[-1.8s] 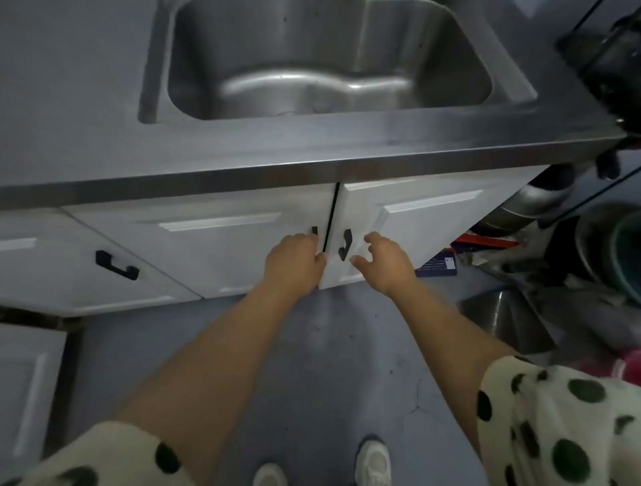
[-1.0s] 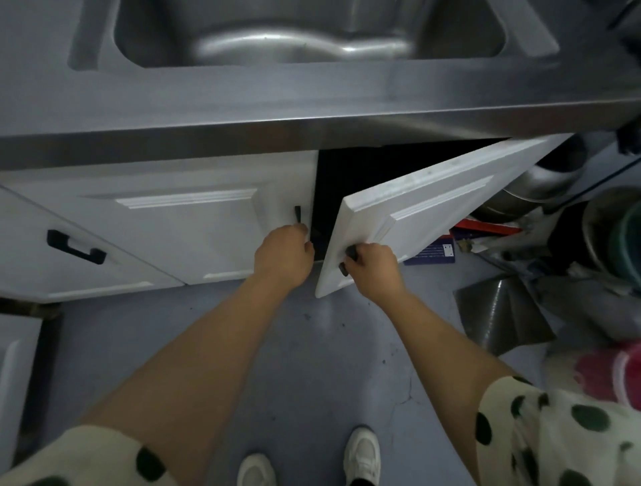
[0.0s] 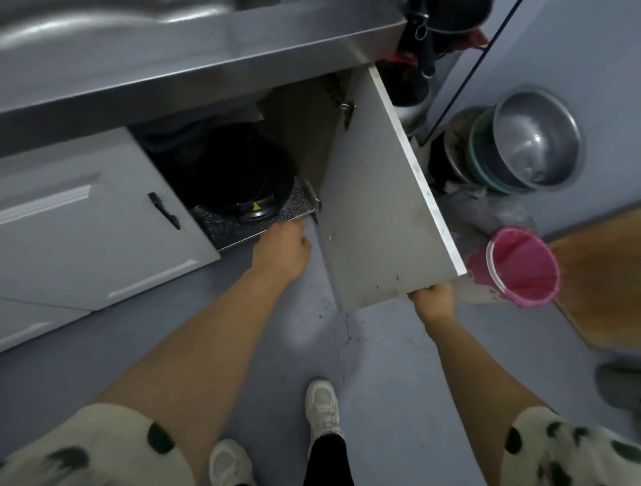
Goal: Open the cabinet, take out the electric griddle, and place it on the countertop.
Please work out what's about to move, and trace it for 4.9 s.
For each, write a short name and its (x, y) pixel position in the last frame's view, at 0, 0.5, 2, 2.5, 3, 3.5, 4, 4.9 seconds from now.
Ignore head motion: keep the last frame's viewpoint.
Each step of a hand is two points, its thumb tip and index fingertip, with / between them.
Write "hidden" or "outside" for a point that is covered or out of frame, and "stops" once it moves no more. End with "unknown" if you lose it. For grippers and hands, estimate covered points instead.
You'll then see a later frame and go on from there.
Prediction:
white cabinet door with black handle: (386, 205) (409, 196) (325, 178) stops
left hand: (302, 235)/(298, 236) (315, 221)/(312, 220) (239, 206)/(237, 201) (241, 198)/(232, 184) (251, 197)/(247, 195) (238, 181)/(239, 183) (236, 146)/(241, 146) (244, 126)/(249, 124)
right hand: (415, 293)/(415, 292) (433, 267)/(458, 255) (277, 199)/(274, 198) (275, 173)/(273, 174) (270, 170)/(266, 169) (262, 166)/(262, 166) (271, 144)/(268, 148) (262, 160)/(262, 151)

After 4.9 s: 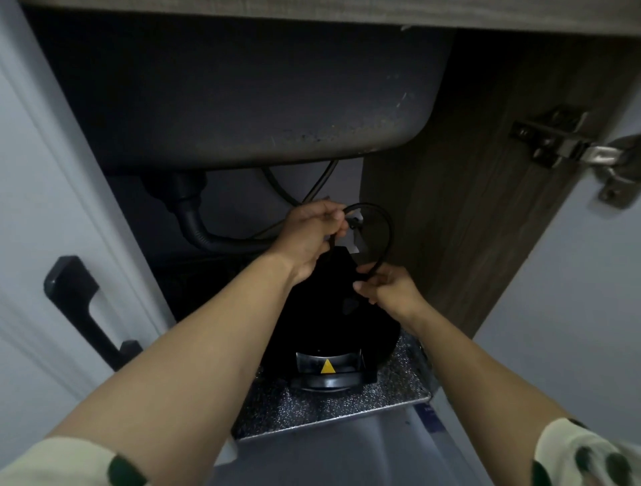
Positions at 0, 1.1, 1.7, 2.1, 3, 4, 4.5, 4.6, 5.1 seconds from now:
black electric griddle: (333, 321) (333, 321) (333, 321) (333, 321) (329, 315) (355, 327) (414, 403) (439, 435) hidden
left hand: (341, 217)/(351, 212) (323, 256)/(330, 265) (324, 263)/(335, 260) (298, 267)/(303, 270) (290, 311)/(277, 313) (315, 356)/(308, 360) (346, 476)/(320, 476) outside unknown
right hand: (355, 285)/(357, 272) (399, 282)/(400, 277) (373, 306)/(376, 301) (376, 330)/(384, 321) (351, 378)/(343, 365) (416, 391)/(412, 375) outside outside unknown

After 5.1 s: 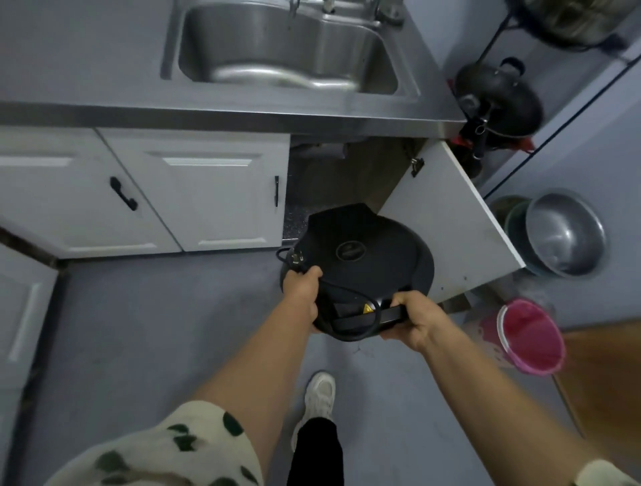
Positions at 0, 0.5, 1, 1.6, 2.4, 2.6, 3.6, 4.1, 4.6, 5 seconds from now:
black electric griddle: (361, 266) (272, 308) outside outside outside outside outside outside stops
left hand: (322, 272)/(314, 270) (184, 267)/(190, 253) outside outside outside outside outside outside outside outside
right hand: (391, 312)/(386, 304) (332, 445)/(318, 450) outside outside outside outside outside outside outside outside

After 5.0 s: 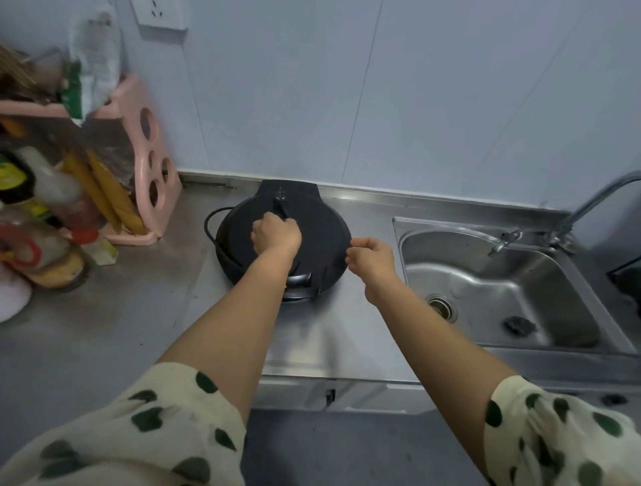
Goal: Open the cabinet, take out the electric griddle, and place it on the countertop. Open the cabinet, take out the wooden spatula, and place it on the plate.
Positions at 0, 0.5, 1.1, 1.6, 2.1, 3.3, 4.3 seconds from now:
white cabinet door with black handle: (386, 397) (386, 397) (386, 397) (386, 397) (386, 397) (386, 397) (374, 404)
left hand: (283, 220)/(273, 221) (442, 275)/(437, 295) (633, 450)/(595, 463) (630, 464)/(614, 483) (523, 405)/(514, 417) (461, 408)/(460, 417) outside
right hand: (353, 256)/(349, 245) (506, 320)/(495, 308) outside outside (560, 416)/(555, 418) (520, 397)/(519, 402) (475, 423)/(475, 430)

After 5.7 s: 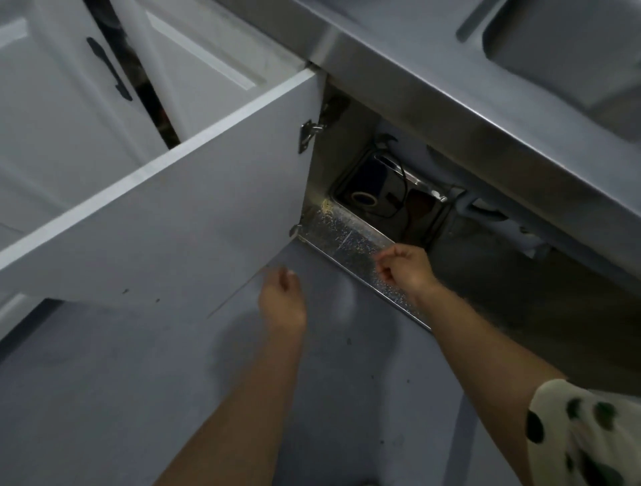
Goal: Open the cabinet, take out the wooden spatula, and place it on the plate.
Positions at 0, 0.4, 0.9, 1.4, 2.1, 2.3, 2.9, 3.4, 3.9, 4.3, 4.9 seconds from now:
white cabinet door with black handle: (496, 451) (496, 451) (496, 451) (496, 451) (496, 451) (496, 451) outside outside (567, 421) (579, 378) (583, 355)
wooden spatula: (413, 215) (413, 215) (408, 248) (430, 242) (640, 326) outside hidden hidden hidden outside (523, 290)
left hand: (287, 272)/(284, 270) (365, 270)/(373, 274) (362, 269)/(368, 277) (380, 269)/(391, 270) (445, 292)/(461, 310) (485, 325)/(503, 346) outside outside outside (447, 355)/(457, 366) (427, 285)/(433, 293)
right hand: (387, 263)/(378, 261) (416, 282)/(413, 278) (396, 270)/(389, 272) (420, 259)/(413, 262) (508, 354)/(501, 367) (550, 426)/(543, 445) outside outside outside (625, 398)/(637, 384) (606, 309)/(599, 287)

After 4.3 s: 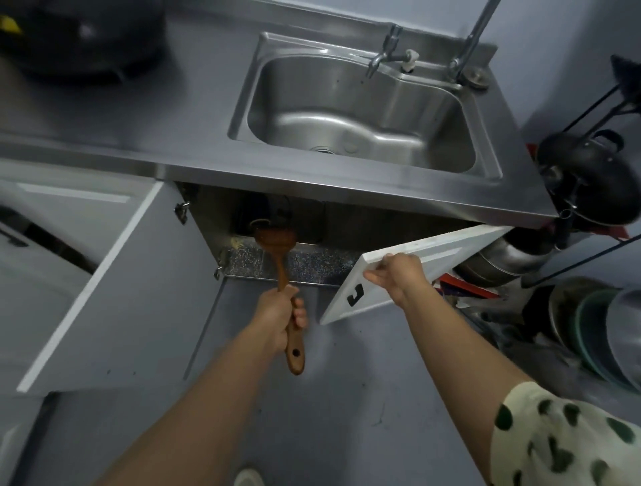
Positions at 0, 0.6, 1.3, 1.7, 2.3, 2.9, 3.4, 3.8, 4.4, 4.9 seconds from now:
white cabinet door with black handle: (416, 266) (407, 251) stops
white cabinet door with black handle: (135, 296) (135, 296) (135, 296) (135, 296) (135, 296) (152, 258) (181, 296) (244, 281) (260, 242) (246, 221)
wooden spatula: (285, 289) (269, 265) (260, 268) (229, 302) outside outside (27, 177) (178, 150) (257, 111) (249, 102)
left hand: (296, 291)/(298, 292) (278, 263)/(282, 266) (271, 272)/(271, 273) (244, 305)/(242, 310) outside outside (38, 193)/(11, 188) (190, 160)/(184, 157) (264, 111)/(274, 116) (256, 101)/(266, 107)
right hand: (382, 264)/(387, 255) (362, 229)/(363, 219) (344, 245)/(344, 229) (312, 278)/(302, 259) (76, 341)/(87, 313) outside (104, 345)/(104, 340) (246, 297)/(258, 283) (299, 232)/(307, 223) (304, 211)/(306, 199)

